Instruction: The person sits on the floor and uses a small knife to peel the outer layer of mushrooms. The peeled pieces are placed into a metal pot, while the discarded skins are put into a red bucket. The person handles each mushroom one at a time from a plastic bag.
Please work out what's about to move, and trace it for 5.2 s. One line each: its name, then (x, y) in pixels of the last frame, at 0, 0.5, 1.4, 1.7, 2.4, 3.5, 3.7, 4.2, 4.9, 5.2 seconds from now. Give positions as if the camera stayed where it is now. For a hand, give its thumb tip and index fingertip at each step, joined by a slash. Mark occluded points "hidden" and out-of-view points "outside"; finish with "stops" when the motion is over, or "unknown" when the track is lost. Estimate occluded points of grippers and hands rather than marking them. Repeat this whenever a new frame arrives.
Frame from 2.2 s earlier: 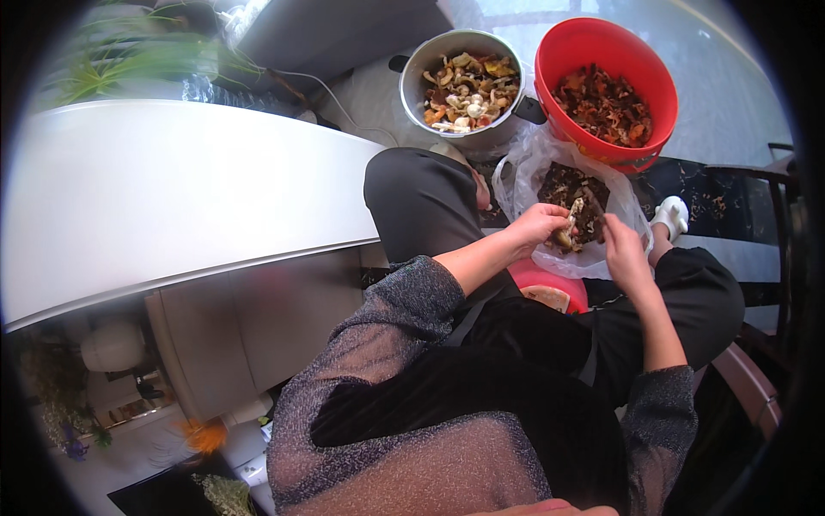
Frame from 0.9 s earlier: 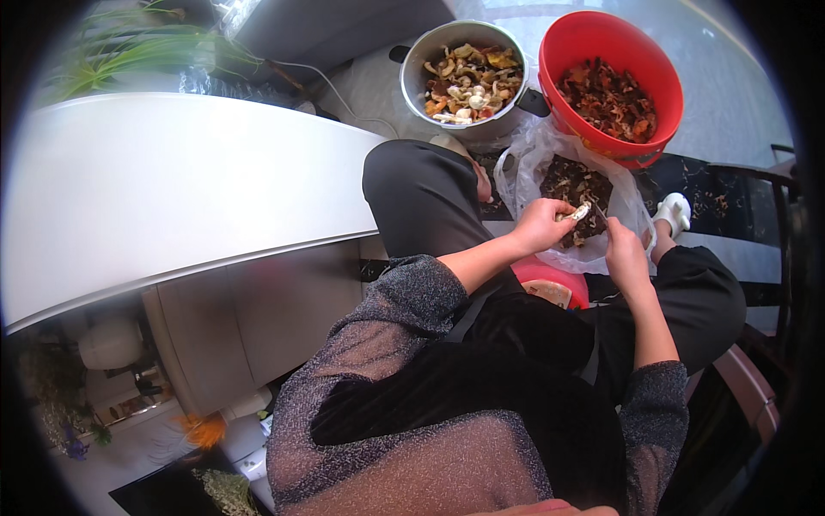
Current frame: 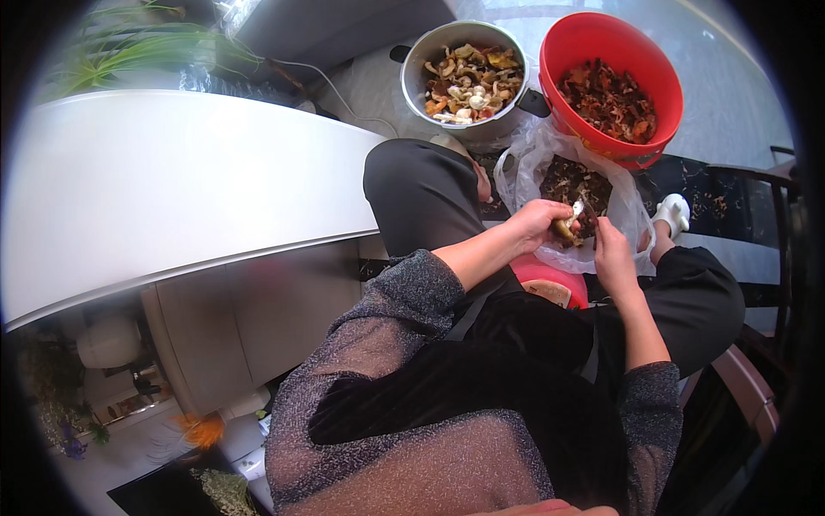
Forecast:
small knife with orange handle: (593, 218) (593, 218) (592, 217) (603, 215) (612, 205) (597, 218) (585, 223) stops
right hand: (598, 228)/(597, 227) (601, 234)/(598, 216) (598, 234)/(595, 215) (601, 223)/(600, 214) (599, 211)/(599, 213) (605, 239)/(600, 222) (596, 242)/(591, 229) stops

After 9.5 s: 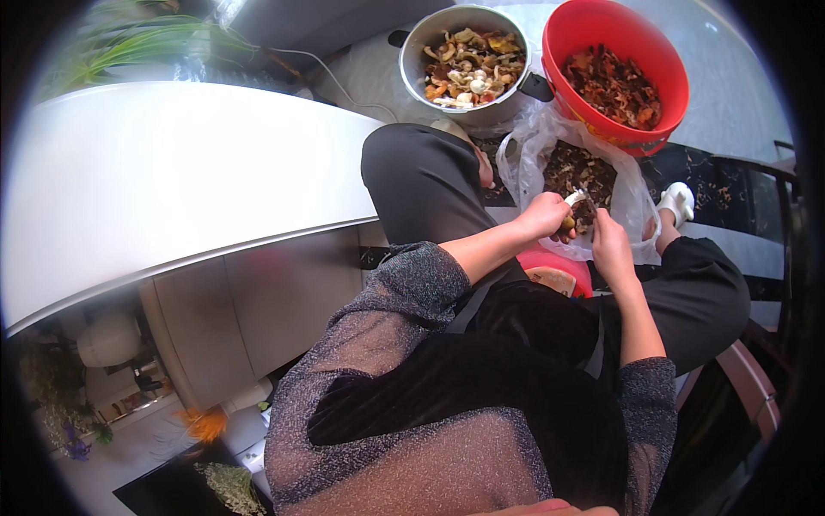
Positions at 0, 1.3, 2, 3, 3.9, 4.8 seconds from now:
small knife with orange handle: (592, 205) (609, 190) (589, 213) (588, 212) (599, 205) (590, 207)
right hand: (599, 221)/(599, 222) (606, 201)/(604, 200) (599, 233)/(598, 229) (600, 233)/(597, 214) (608, 227)/(607, 209) (598, 229)/(596, 220)

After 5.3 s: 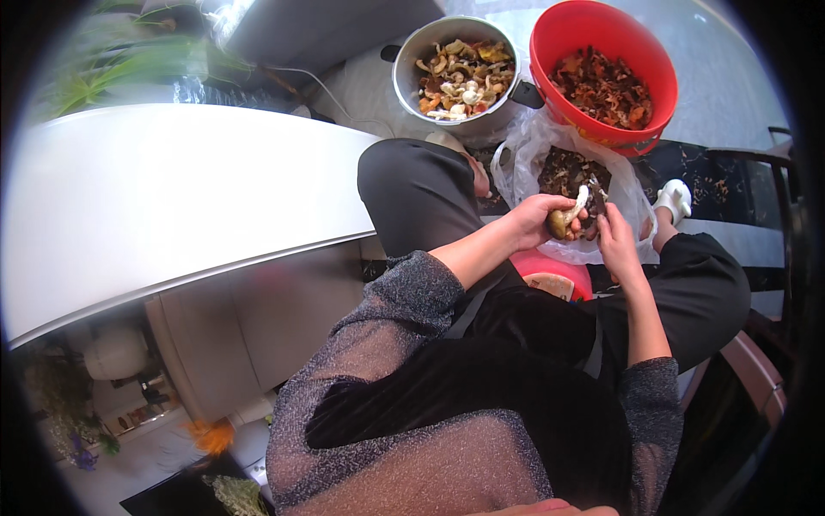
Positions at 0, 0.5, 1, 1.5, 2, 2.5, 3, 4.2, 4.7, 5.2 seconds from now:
mushroom with brown cap and white stem: (567, 215) (566, 218) (571, 226) (572, 229) (581, 240) (568, 218) (571, 219) (574, 222) (574, 217) (573, 213)
left hand: (571, 199)/(583, 214) (570, 200)/(584, 215) (572, 209)/(586, 227) (574, 214)/(587, 232) (580, 238)/(582, 246) (568, 223)/(567, 212) (563, 222)/(563, 217) (566, 222)/(565, 216) stops
right hand: (599, 217)/(596, 213) (595, 215)/(594, 207) (598, 207)/(592, 205) (598, 208)/(593, 204) (593, 215)/(589, 207) (597, 214)/(592, 207) (585, 219)/(588, 215) (583, 222)/(586, 218) (586, 221)/(588, 216) (594, 218)/(593, 218)

